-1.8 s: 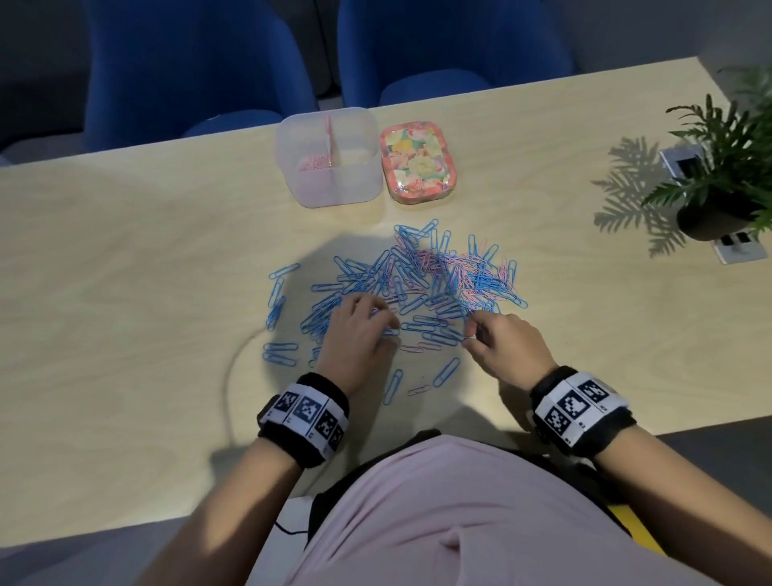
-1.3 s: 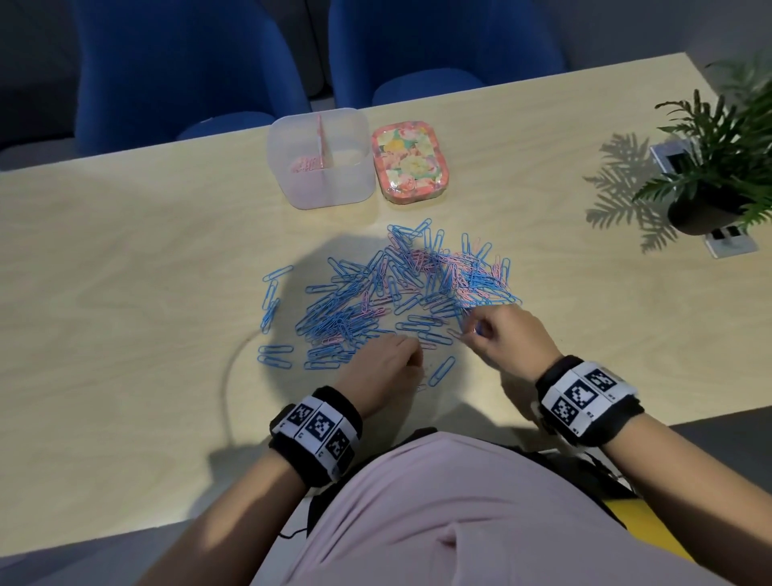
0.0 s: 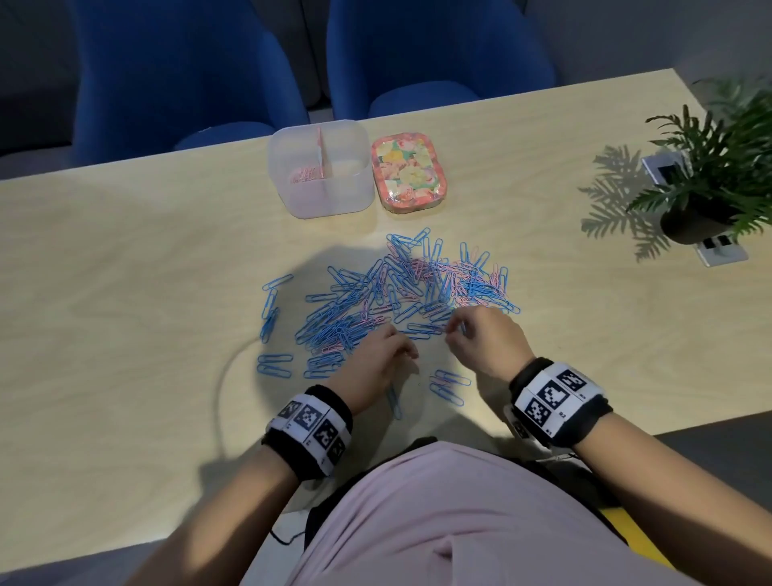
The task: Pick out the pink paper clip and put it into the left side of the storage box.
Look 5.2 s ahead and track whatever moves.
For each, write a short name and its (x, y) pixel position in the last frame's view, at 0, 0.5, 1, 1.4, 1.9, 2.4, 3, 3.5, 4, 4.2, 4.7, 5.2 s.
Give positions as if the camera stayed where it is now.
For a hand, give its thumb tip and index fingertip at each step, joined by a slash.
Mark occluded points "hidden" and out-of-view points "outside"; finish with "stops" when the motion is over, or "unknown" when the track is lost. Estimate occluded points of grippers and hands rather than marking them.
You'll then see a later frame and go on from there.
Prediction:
bunch of pink paper clips: hidden hidden hidden hidden (449, 314) (440, 315) (431, 316) hidden hidden hidden hidden (377, 270)
bunch of pink paper clips: hidden hidden hidden (325, 337) hidden hidden (316, 302) hidden hidden hidden hidden (295, 328)
left hand: (404, 355)/(412, 355) (432, 360)/(423, 363) (437, 376)/(433, 366) (351, 343)/(349, 345) (349, 299)/(336, 319) (360, 299)/(356, 311) (314, 291)/(328, 284) (316, 332)/(315, 330) (335, 351)/(329, 350) (326, 345)/(325, 350) (318, 344)/(314, 346) (324, 324)/(318, 331)
right hand: (453, 334)/(448, 334) (468, 321)/(475, 322) (439, 305)/(440, 318) (383, 314)/(378, 311) (433, 298)/(438, 307) (381, 324)/(384, 321) (409, 303)/(408, 313) (388, 348)/(389, 344) (367, 314)/(372, 317) (391, 305)/(398, 315) (354, 307)/(357, 324) (366, 237)/(353, 257)

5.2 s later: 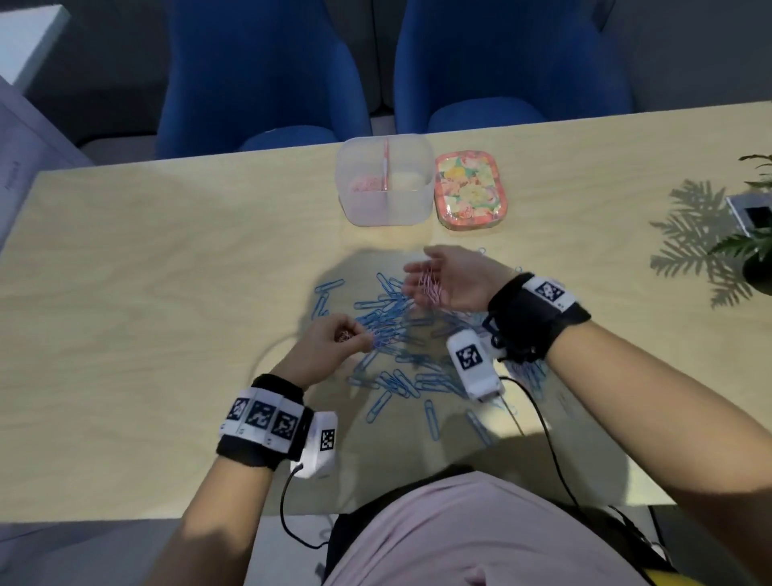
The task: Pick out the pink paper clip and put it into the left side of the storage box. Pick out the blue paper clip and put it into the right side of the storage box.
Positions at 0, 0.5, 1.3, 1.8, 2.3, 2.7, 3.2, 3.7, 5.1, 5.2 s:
bunch of pink paper clips: (431, 285) (375, 177) hidden hidden hidden hidden hidden hidden hidden hidden
bunch of pink paper clips: (345, 333) (335, 232) hidden hidden hidden hidden hidden hidden hidden hidden
left hand: (373, 332)/(366, 339) (331, 213)/(345, 210) (367, 240)/(377, 241) (352, 321)/(349, 314) (349, 331)/(352, 332) (324, 336)/(329, 328) (336, 328)/(332, 331) (324, 328)/(323, 322) (331, 313)/(336, 305) (340, 310)/(348, 297)
right hand: (424, 251)/(409, 271) (386, 108)/(378, 158) (417, 288)/(405, 291) (417, 349)/(403, 352) (410, 345)/(408, 343) (380, 337)/(384, 334) (408, 329)/(405, 331) (397, 306)/(386, 321) (425, 311)/(429, 317) (445, 299)/(441, 302)

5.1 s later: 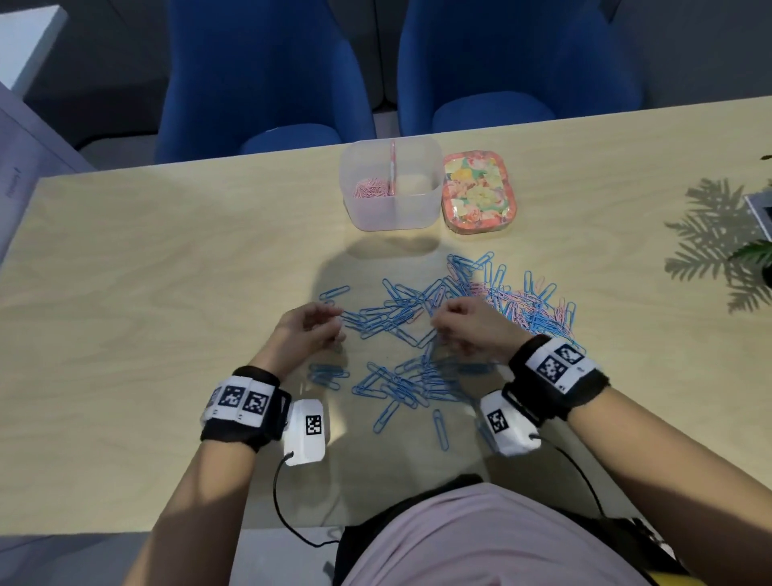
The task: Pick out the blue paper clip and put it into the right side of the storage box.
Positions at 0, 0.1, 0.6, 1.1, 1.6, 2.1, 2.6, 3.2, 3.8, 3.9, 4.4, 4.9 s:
left hand: (337, 322)/(342, 314) (346, 320)/(355, 306) (425, 315)/(421, 308) (402, 306)/(404, 314) (414, 272)/(406, 288) (431, 331)/(419, 326) (454, 335)/(445, 327) (417, 297)/(416, 312) (470, 299)/(464, 318) (473, 317)/(458, 313) (470, 314)/(466, 311) (457, 322)/(446, 323)
right hand: (433, 320)/(438, 327) (453, 308)/(450, 311) (452, 303)/(449, 302) (466, 273)/(467, 281) (459, 285)/(456, 289) (433, 305)/(447, 304) (457, 314)/(471, 316) (535, 308)/(523, 297) (476, 291)/(497, 303) (484, 300)/(499, 309) (534, 283)/(530, 303) (504, 281)/(511, 280)

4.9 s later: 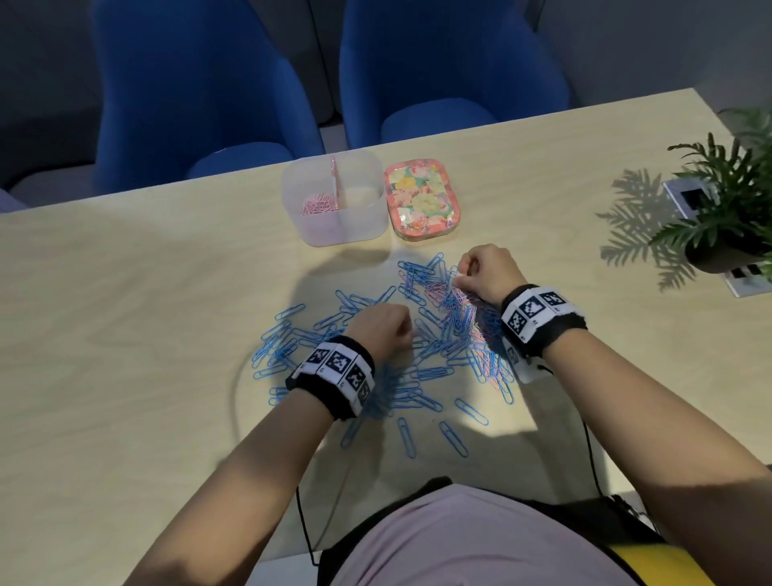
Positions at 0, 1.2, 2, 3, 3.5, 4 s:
left hand: (414, 328)/(404, 330) (314, 250)/(328, 242) (405, 306)/(405, 289) (396, 276)/(384, 273) (384, 305)/(382, 300) (402, 257)/(405, 254)
right hand: (455, 282)/(461, 281) (363, 185)/(357, 178) (443, 276)/(429, 286) (432, 297)/(434, 301) (463, 269)/(455, 280) (440, 281)/(449, 291)

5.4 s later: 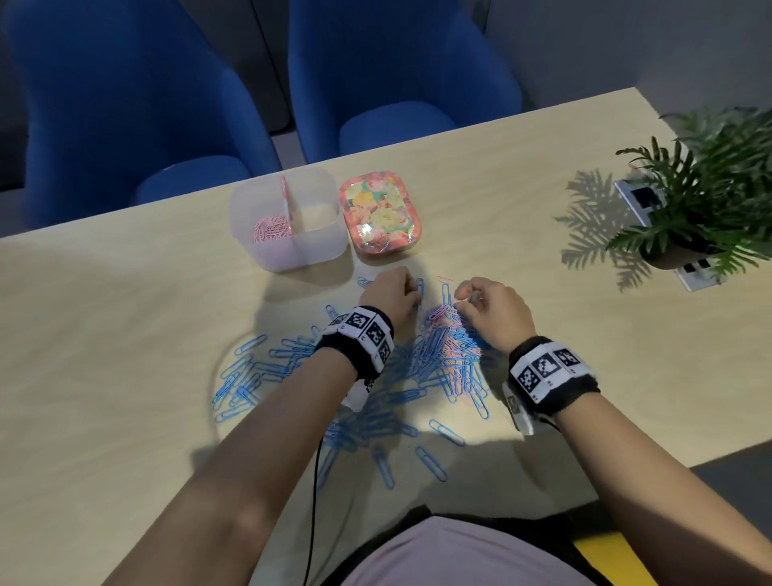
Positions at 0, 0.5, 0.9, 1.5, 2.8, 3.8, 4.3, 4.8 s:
bunch of pink paper clips: (475, 297) (487, 303) (509, 304) (475, 276) hidden hidden hidden hidden
left hand: (416, 293)/(413, 293) (406, 300)/(398, 301) (419, 287)/(426, 294) (419, 297)/(418, 295) (227, 223)/(249, 210) (410, 350)/(416, 344) (412, 338)/(410, 333) (400, 339)/(398, 338)
right hand: (458, 305)/(459, 306) (454, 310)/(457, 314) (503, 284)/(500, 299) (463, 288)/(466, 294) (371, 239)/(379, 249) (476, 308)/(469, 315) (462, 318)/(454, 310) (477, 312)/(480, 312)

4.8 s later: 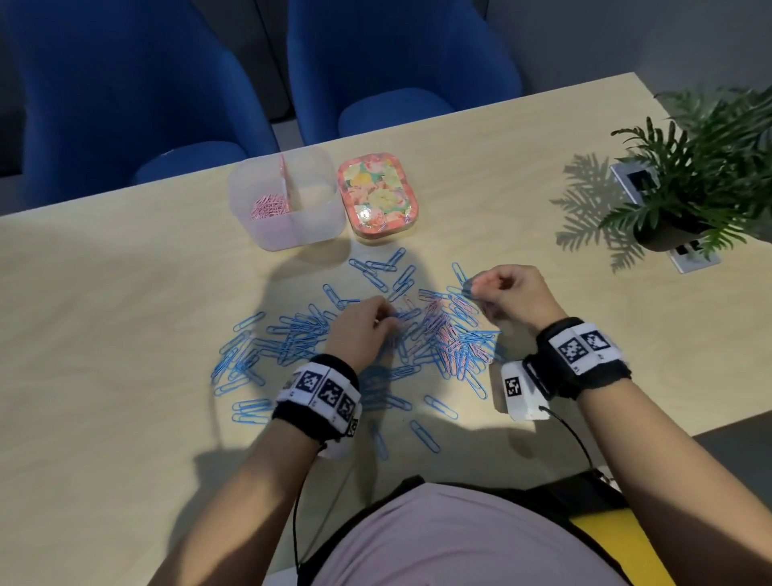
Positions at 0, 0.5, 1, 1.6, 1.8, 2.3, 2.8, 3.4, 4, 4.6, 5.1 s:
blue paper clip: hidden hidden hidden hidden hidden hidden hidden hidden hidden (511, 302) (556, 291)
left hand: (395, 316)/(393, 316) (405, 299)/(411, 292) (408, 291)/(409, 286) (436, 295)/(438, 283) (429, 304)/(434, 301) (410, 272)/(425, 275) (430, 310)/(426, 308) (430, 285)/(426, 302) (432, 282)/(444, 283) (443, 292)/(447, 294) (448, 287)/(451, 284)
right hand: (471, 291)/(474, 290) (459, 306)/(463, 304) (502, 285)/(504, 285) (482, 306)/(488, 306) (484, 306)/(483, 311) (529, 294)/(519, 294) (506, 312)/(500, 320) (530, 301)/(516, 298) (471, 321)/(488, 330) (514, 297)/(523, 314) (554, 301)/(546, 306)

